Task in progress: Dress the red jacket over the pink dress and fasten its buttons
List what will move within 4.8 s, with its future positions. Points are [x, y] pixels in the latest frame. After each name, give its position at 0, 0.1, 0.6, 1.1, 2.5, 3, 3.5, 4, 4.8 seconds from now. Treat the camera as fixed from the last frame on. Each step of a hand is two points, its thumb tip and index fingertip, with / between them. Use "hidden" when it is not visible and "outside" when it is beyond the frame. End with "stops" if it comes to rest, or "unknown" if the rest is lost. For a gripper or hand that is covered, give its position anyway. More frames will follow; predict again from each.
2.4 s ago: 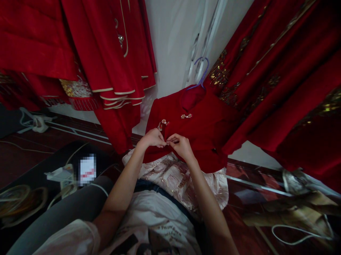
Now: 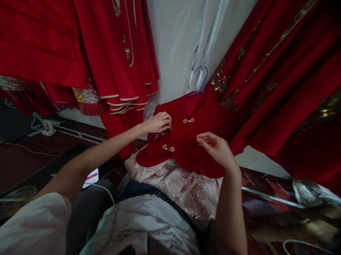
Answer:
red jacket with pearl buttons: [185, 132] [185, 133] [187, 133] [186, 134] [190, 130] [195, 116] [159, 133] stops
pink brocade dress: [182, 186] [182, 186] [182, 186] [182, 186] [182, 186] [186, 168] [187, 167] [186, 163] [190, 170]
purple clothes hanger: [200, 91] [200, 91] [200, 91] [200, 91] [200, 91] [201, 98] [202, 96] [199, 98] [198, 100]
left hand: [170, 128]/[171, 127] [170, 128]/[171, 128] [191, 124]/[195, 119] [192, 124]/[191, 123] unknown
right hand: [198, 140]/[197, 138] [197, 140]/[196, 138] [198, 141]/[195, 139] [197, 141]/[195, 140] [196, 109]/[211, 109] [232, 110]/[232, 118] [234, 112]/[234, 116] [241, 127]/[242, 131] [242, 135]/[243, 139]

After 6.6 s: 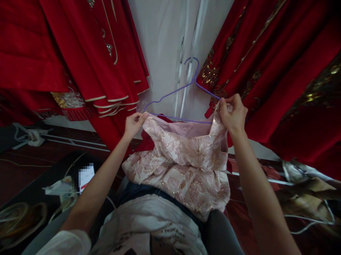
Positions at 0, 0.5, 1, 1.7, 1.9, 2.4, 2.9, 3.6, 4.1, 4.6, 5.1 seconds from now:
red jacket with pearl buttons: [148, 140] [148, 140] [148, 140] [143, 122] [149, 119] [164, 124] [167, 117] [184, 114] [185, 122] [187, 121] [190, 123]
purple clothes hanger: [192, 92] [194, 90] [193, 90] [192, 90] [192, 88] [192, 88] [192, 88] [192, 88] [190, 86] stops
left hand: [148, 115]/[147, 118] [144, 108]/[147, 111] [151, 104]/[154, 109] [147, 90]/[146, 95] [164, 80]/[162, 84] [177, 116]/[172, 117] [177, 98]/[171, 100] [178, 101]/[174, 96] [179, 102]/[170, 98] [169, 101]/[168, 99] [162, 134]/[164, 121]
right hand: [223, 100]/[223, 101] [225, 99]/[225, 102] [222, 100]/[223, 102] [223, 99]/[225, 101] [224, 98]/[225, 99] [205, 99]/[210, 105] unknown

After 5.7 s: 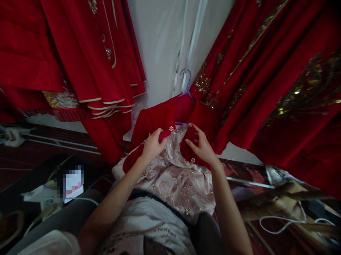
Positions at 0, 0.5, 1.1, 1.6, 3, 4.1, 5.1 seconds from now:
red jacket with pearl buttons: [178, 129] [179, 126] [170, 122] [164, 122] [175, 125] [174, 129] [173, 131]
left hand: [165, 138]/[164, 135] [168, 126]/[169, 117] [165, 122]/[164, 118] [159, 122]/[161, 120] [171, 125]/[171, 125] [164, 147]/[167, 133] [174, 155]/[172, 140]
right hand: [188, 140]/[194, 124] [187, 119]/[190, 120] [172, 120]/[173, 119] [169, 117]/[169, 116] [174, 122]/[174, 118] [179, 143]/[182, 133] [181, 140]/[182, 133]

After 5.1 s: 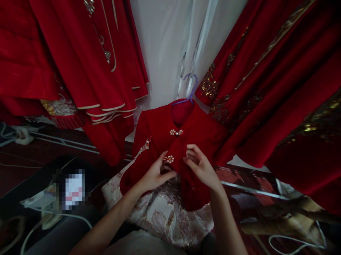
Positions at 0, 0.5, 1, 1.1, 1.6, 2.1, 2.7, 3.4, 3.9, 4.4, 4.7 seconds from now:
red jacket with pearl buttons: [176, 145] [175, 144] [174, 144] [173, 143] [174, 143] [173, 140] [175, 141] [174, 138] stops
left hand: [176, 172]/[175, 153] [169, 153]/[167, 153] [154, 144]/[147, 139] [154, 143]/[147, 138] [155, 140]/[153, 139] [155, 140]/[151, 138] [156, 142]/[155, 138] [160, 139]/[160, 135] stops
right hand: [185, 157]/[186, 148] [173, 153]/[179, 146] [176, 152]/[178, 146] [175, 152]/[177, 146] [174, 151]/[175, 146] [164, 144]/[163, 139] [166, 148]/[163, 142] [166, 137]/[167, 135] [166, 136]/[166, 134] [167, 137]/[166, 136] [169, 139]/[167, 137]

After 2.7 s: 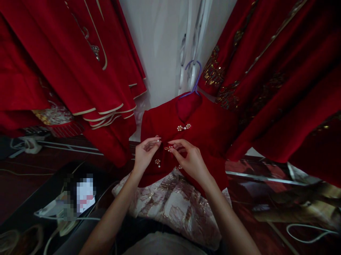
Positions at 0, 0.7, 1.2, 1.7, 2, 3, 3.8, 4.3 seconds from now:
left hand: [160, 142]/[159, 138] [165, 138]/[164, 134] [166, 138]/[165, 135] [167, 138]/[167, 135] [166, 138]/[165, 135] [161, 161]/[163, 153] [165, 163]/[167, 159] [166, 164]/[167, 160]
right hand: [172, 148]/[169, 142] [171, 135]/[171, 132] [171, 134]/[170, 132] [172, 136]/[170, 134] [174, 137]/[172, 134] [179, 162]/[181, 154] [171, 163]/[171, 157] [172, 160]/[170, 156]

